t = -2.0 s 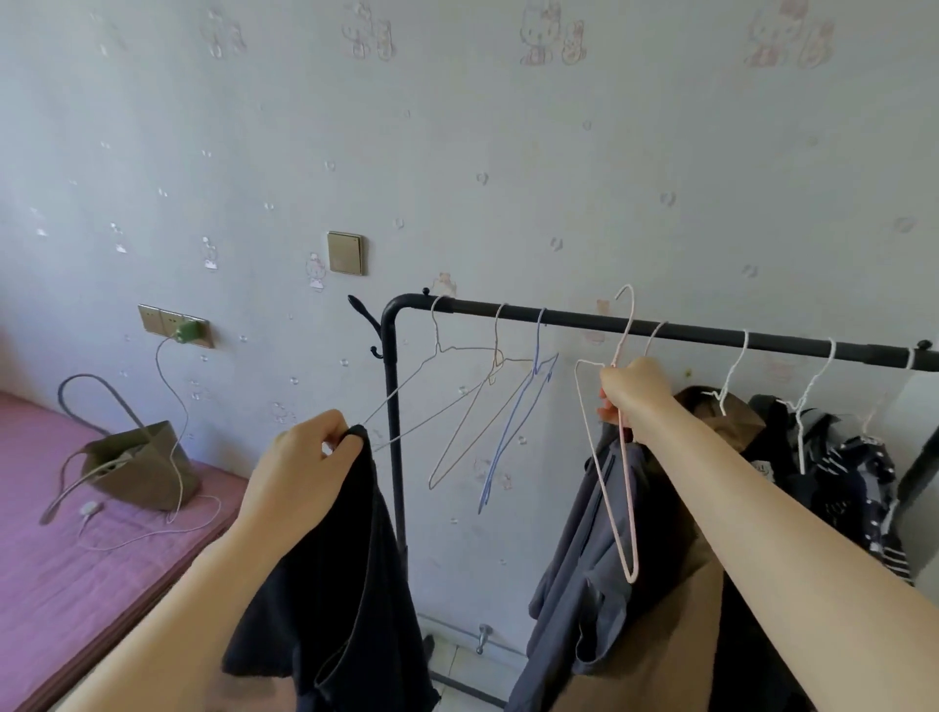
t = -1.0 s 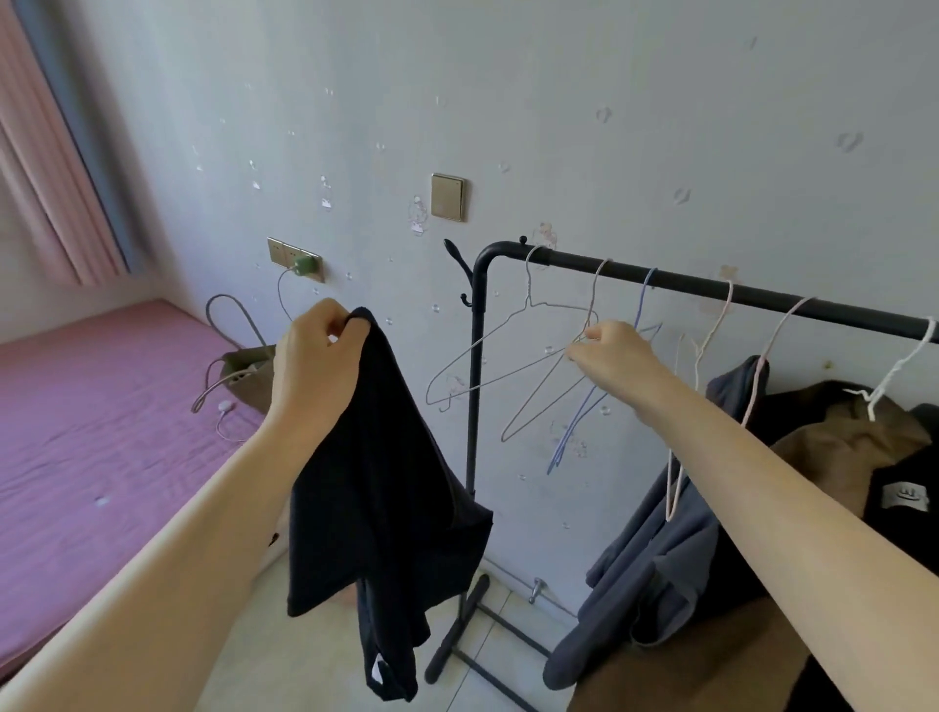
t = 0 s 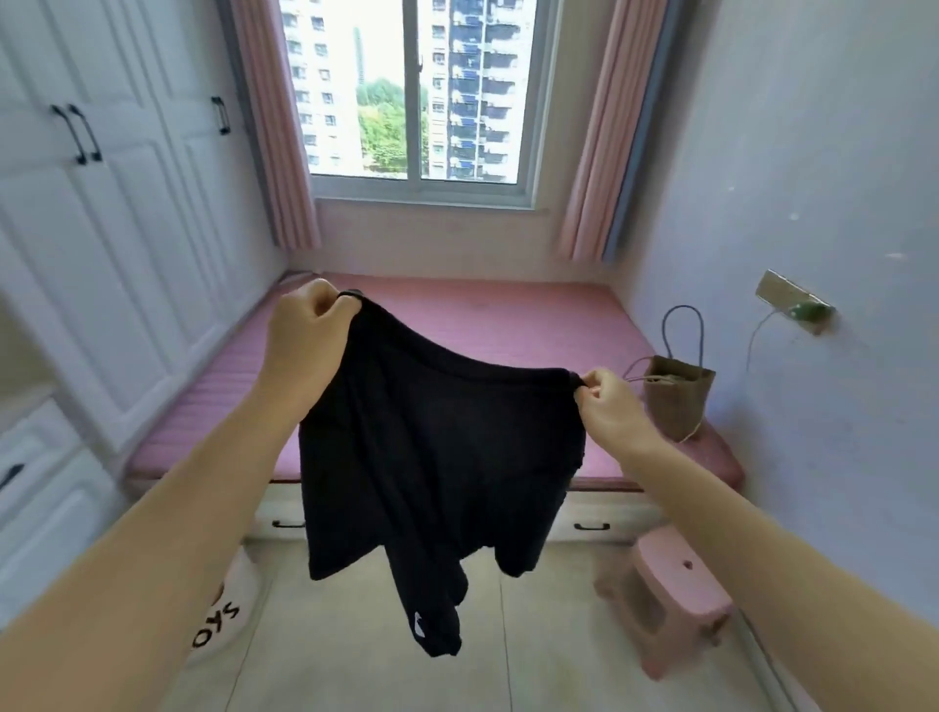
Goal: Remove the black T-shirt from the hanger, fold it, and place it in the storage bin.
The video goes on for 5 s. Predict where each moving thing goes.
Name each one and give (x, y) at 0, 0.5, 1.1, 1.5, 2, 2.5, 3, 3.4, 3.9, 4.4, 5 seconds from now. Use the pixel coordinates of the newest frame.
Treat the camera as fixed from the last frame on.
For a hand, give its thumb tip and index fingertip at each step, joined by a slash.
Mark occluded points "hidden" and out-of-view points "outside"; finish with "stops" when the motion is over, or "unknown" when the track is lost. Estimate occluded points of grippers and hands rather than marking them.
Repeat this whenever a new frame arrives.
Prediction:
black T-shirt: (440, 448) (248, 419) outside outside hidden hidden hidden hidden hidden hidden hidden
left hand: (351, 297)/(338, 323) (30, 387)/outside outside unknown
right hand: (581, 387)/(575, 390) (290, 309)/(302, 325) outside outside outside unknown

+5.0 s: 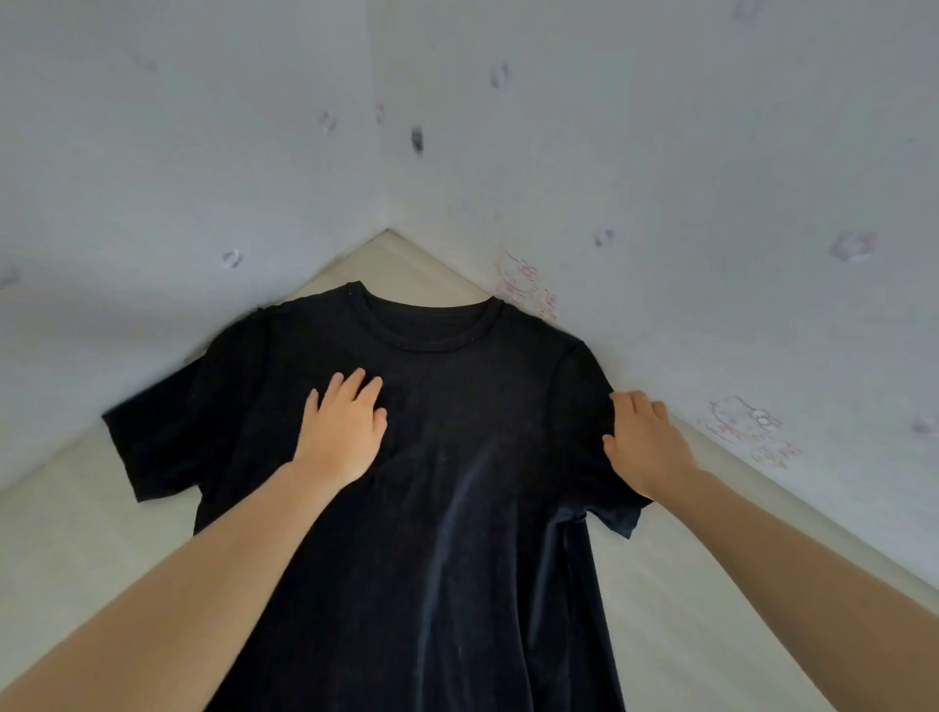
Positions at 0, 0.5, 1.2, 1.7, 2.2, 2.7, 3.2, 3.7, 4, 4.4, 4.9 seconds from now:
black T-shirt: (411, 514) (427, 589) (396, 582) (387, 547) (386, 534) (386, 547) (384, 656) outside outside outside outside
left hand: (380, 405)/(375, 370) (590, 559)/(516, 500) (494, 490)/(476, 485) (453, 512)/(420, 445) (369, 448)/(379, 431) (398, 492)/(373, 485) (501, 641)/(501, 644) outside outside outside outside
right hand: (606, 429)/(615, 397) (665, 421)/(669, 426) (433, 447)/(423, 440) (543, 354)/(504, 325) (516, 350)/(525, 343) (537, 364)/(527, 339) (549, 540)/(503, 567) (557, 588)/(515, 598) (523, 590)/(496, 580) (476, 652)/(420, 646) (497, 686)/(474, 677)

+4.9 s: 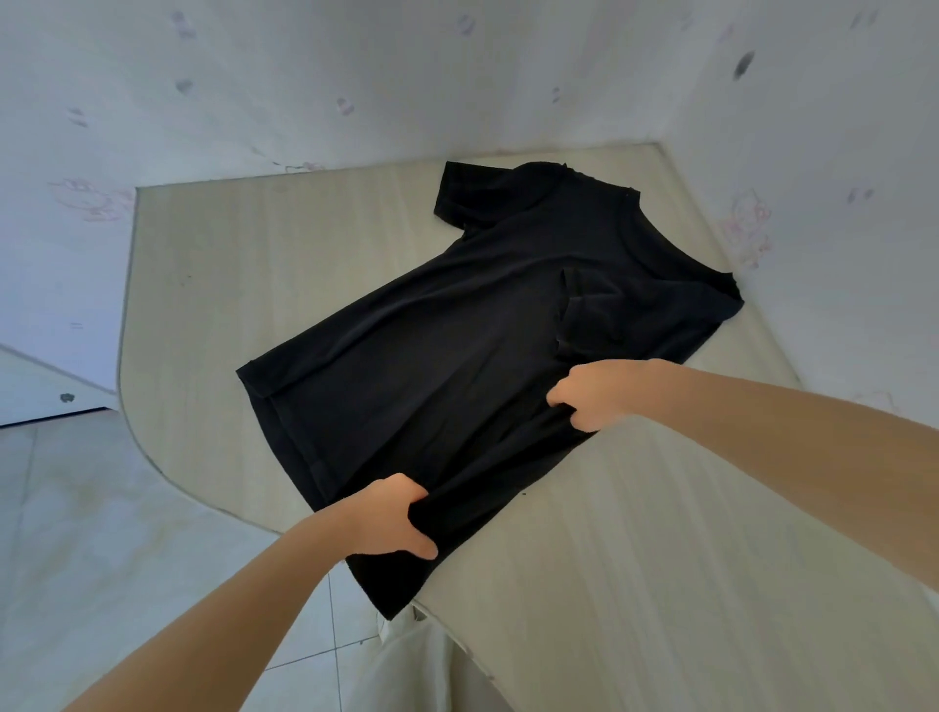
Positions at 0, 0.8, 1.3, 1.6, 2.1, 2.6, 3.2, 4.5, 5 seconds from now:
black T-shirt: (477, 367) (479, 353) (505, 331) (516, 312) (513, 303) (518, 289) (537, 335) (491, 381) (492, 400)
left hand: (436, 547)/(424, 530) (489, 414)/(470, 402) (540, 367)/(531, 370) (525, 292)/(509, 295) (479, 231)/(464, 235) (495, 216)/(488, 218) (539, 311)/(530, 303) (378, 396)/(376, 381) (376, 436)/(353, 431)
right hand: (575, 411)/(557, 409) (642, 300)/(630, 270) (659, 275)/(664, 276) (636, 254)/(647, 262) (575, 185)/(577, 159) (600, 168)/(603, 174) (655, 256)/(637, 248) (638, 320)/(622, 325) (632, 338)/(642, 319)

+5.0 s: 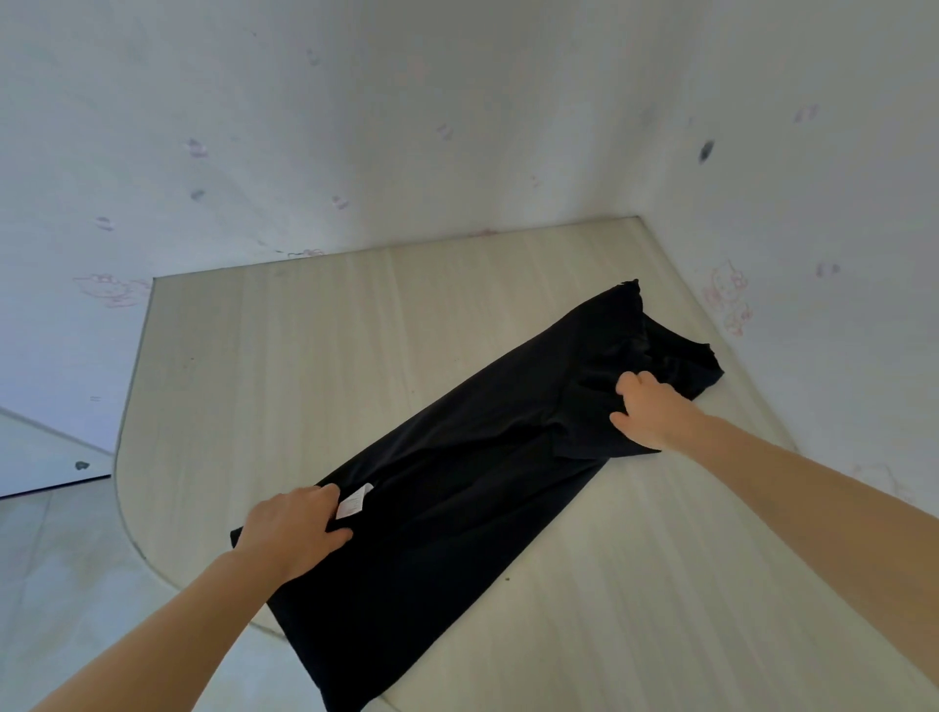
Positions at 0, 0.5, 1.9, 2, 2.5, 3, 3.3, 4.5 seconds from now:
black T-shirt: (469, 477) (469, 475) (457, 504) (458, 508) (463, 519) (472, 525) (470, 526) (484, 499)
left hand: (352, 516)/(329, 512) (318, 501)/(314, 484) (281, 610)/(301, 617) (256, 635)/(273, 641) (269, 562)/(341, 557) (303, 599)/(368, 603) (324, 603)/(377, 607) (404, 512)/(439, 455)
right hand: (613, 410)/(623, 390) (612, 372)/(629, 372) (441, 500)/(422, 466) (454, 527)/(431, 491) (474, 612)/(435, 543) outside/(448, 665) outside/(429, 674) (541, 592)/(536, 621)

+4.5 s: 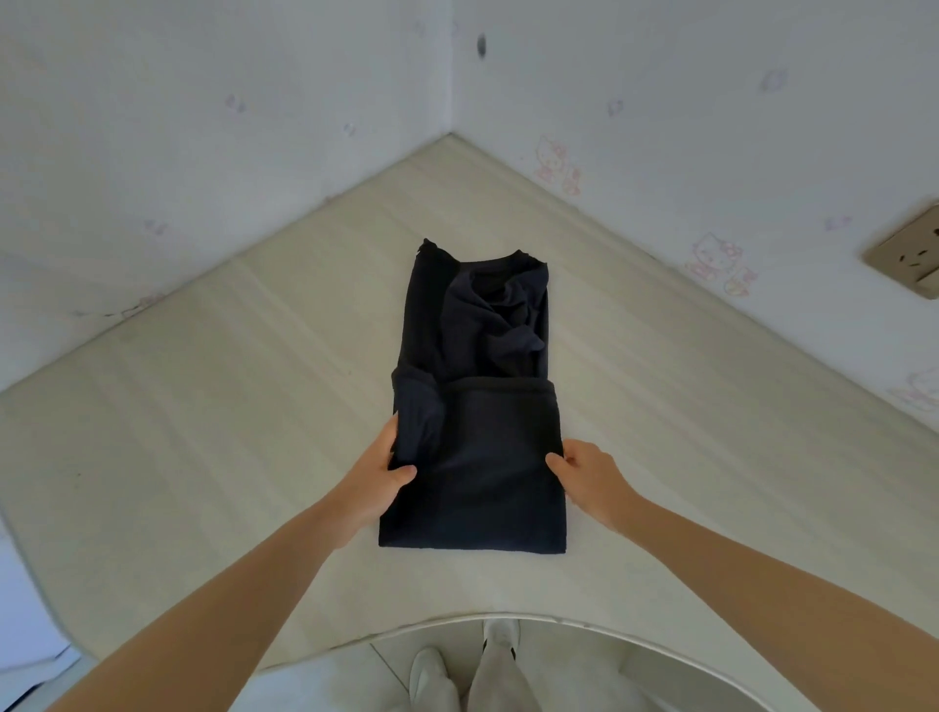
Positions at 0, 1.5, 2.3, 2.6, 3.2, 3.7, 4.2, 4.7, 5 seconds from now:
black T-shirt: (475, 411) (498, 364) (513, 367) (511, 365) (533, 486) outside outside outside outside
left hand: (415, 464)/(416, 402) (433, 354)/(439, 378) (464, 376)/(441, 385) (468, 359)/(437, 360) (471, 433)/(475, 449) (646, 697)/outside outside outside outside
right hand: (555, 453)/(564, 474) (568, 370)/(560, 392) (586, 376)/(588, 378) (567, 353)/(573, 354) (609, 478)/(599, 472) outside outside outside outside

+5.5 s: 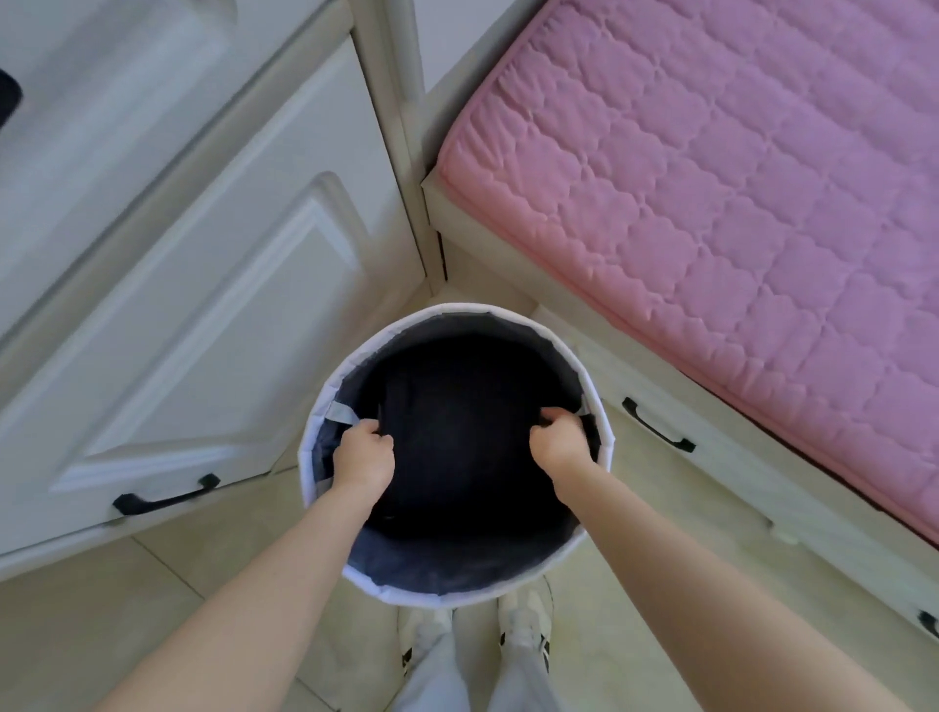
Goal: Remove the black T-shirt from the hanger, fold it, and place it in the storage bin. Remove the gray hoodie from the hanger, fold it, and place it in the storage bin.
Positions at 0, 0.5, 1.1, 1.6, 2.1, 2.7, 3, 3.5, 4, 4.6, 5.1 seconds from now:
black T-shirt: (462, 440) (486, 485) (486, 485) (486, 485) (486, 485) hidden hidden hidden hidden hidden hidden
left hand: (384, 444)/(397, 437) (415, 429)/(416, 410) unknown

